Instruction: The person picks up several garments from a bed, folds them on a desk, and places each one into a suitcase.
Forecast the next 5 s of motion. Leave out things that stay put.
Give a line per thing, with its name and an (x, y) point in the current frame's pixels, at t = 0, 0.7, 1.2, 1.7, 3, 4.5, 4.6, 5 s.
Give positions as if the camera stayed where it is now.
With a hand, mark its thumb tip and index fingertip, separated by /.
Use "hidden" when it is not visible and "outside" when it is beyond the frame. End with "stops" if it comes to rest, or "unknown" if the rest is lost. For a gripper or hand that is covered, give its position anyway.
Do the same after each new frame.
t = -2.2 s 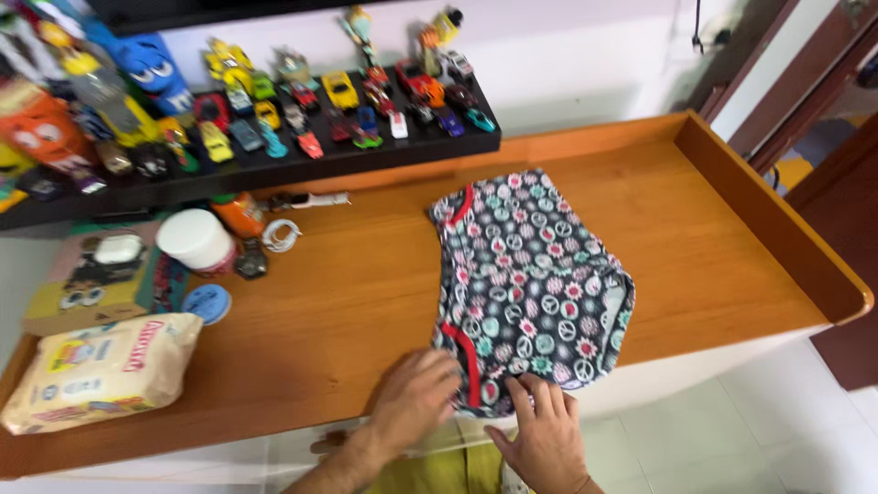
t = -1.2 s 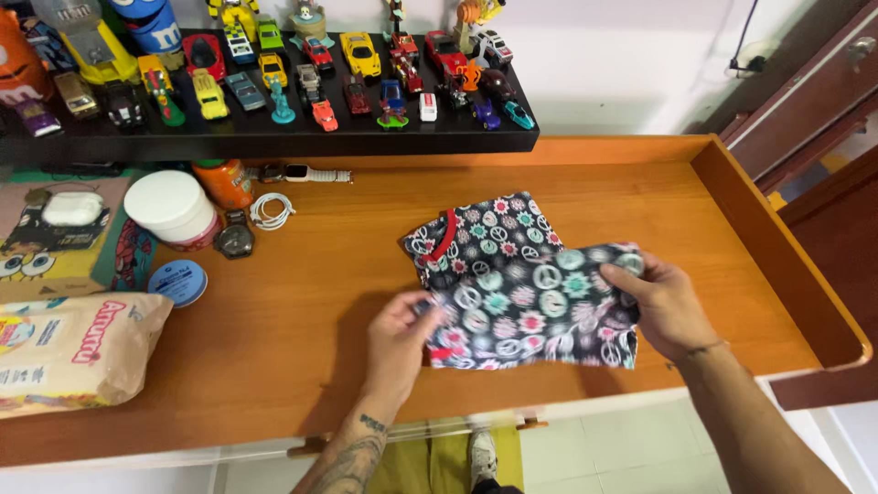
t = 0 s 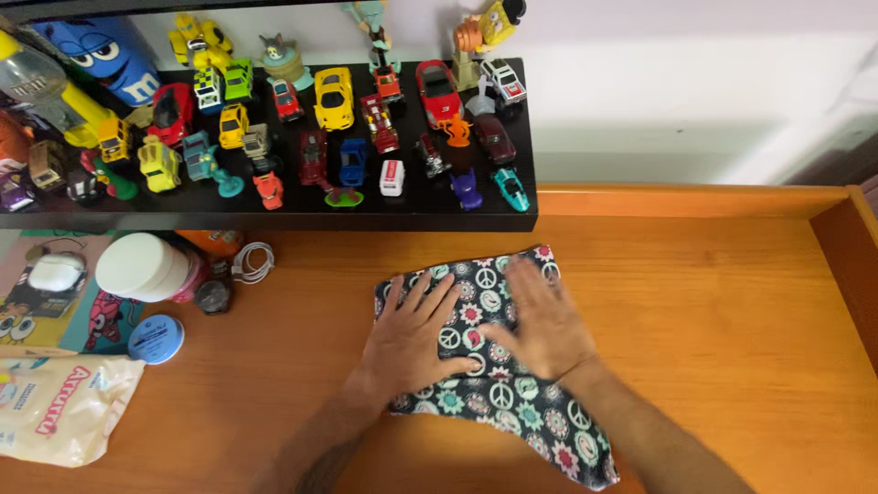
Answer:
dark peace-sign patterned shorts: (487, 357) (465, 378) (478, 394) (469, 414) (469, 388) (463, 421) (466, 426) (469, 417)
left hand: (475, 371)/(452, 290) (404, 431)/(409, 409) (411, 397)/(408, 390) (420, 406)/(411, 391) (465, 391)/(450, 326) (402, 334)/(430, 329) (423, 336)/(450, 341) (444, 337)/(464, 335)
right hand: (481, 326)/(513, 262) outside/(535, 470) (548, 370)/(553, 354) (569, 388)/(579, 373) (467, 397)/(526, 346) outside/(478, 473) outside/(476, 476) outside/(504, 457)

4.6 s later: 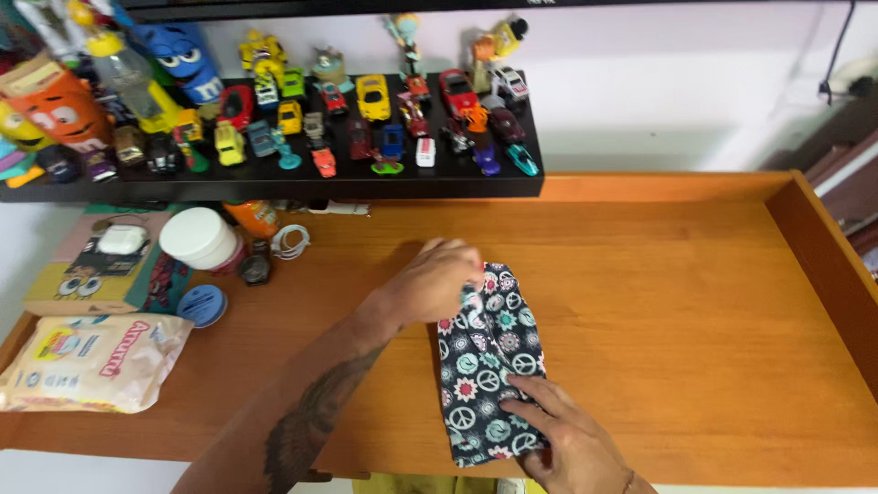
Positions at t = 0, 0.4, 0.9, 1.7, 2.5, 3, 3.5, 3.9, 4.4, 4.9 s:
dark peace-sign patterned shorts: (491, 364) (492, 361) (522, 360) (537, 357) (530, 350) (536, 342) (540, 336) (536, 343) (532, 341) (539, 355)
left hand: (450, 290)/(474, 293) (466, 298)/(483, 297) (440, 355)/(473, 323) (513, 294)/(488, 261) (491, 309)/(467, 279) (505, 293)/(491, 246) (553, 398)/(538, 289) (518, 426)/(546, 326) (545, 422)/(541, 361) (534, 435)/(540, 386)
right hand: (534, 458)/(502, 406) (508, 421)/(525, 391) (561, 376)/(558, 332) (571, 358)/(591, 347) (573, 358)/(584, 338) (576, 355)/(588, 338) (576, 367)/(600, 333) (590, 425)/(573, 380) (556, 350)/(549, 327) (545, 392)/(559, 383)

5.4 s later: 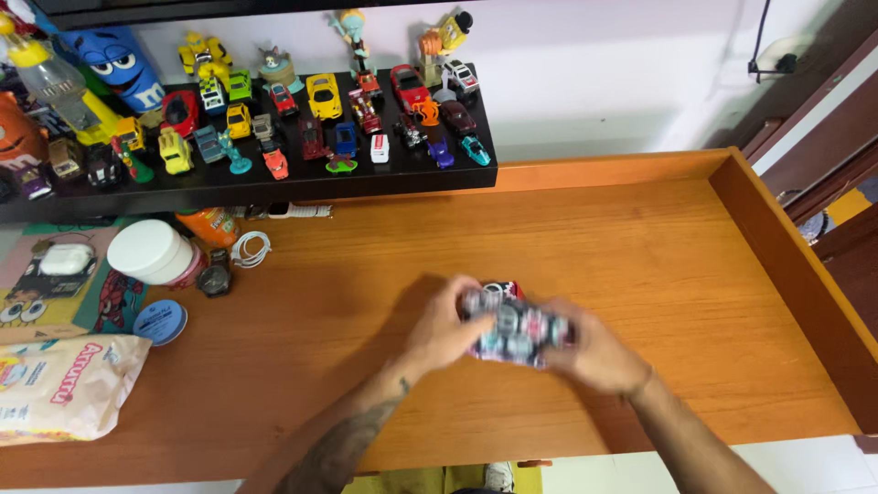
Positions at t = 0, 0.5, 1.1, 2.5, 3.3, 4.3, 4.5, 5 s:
dark peace-sign patterned shorts: (514, 327) (515, 314) (498, 310) outside outside outside outside outside
left hand: (489, 321)/(480, 299) (521, 315)/(509, 270) (494, 300)/(459, 270) outside outside outside outside outside
right hand: (539, 355)/(529, 312) (518, 293)/(531, 263) (514, 280)/(512, 263) outside outside outside outside outside

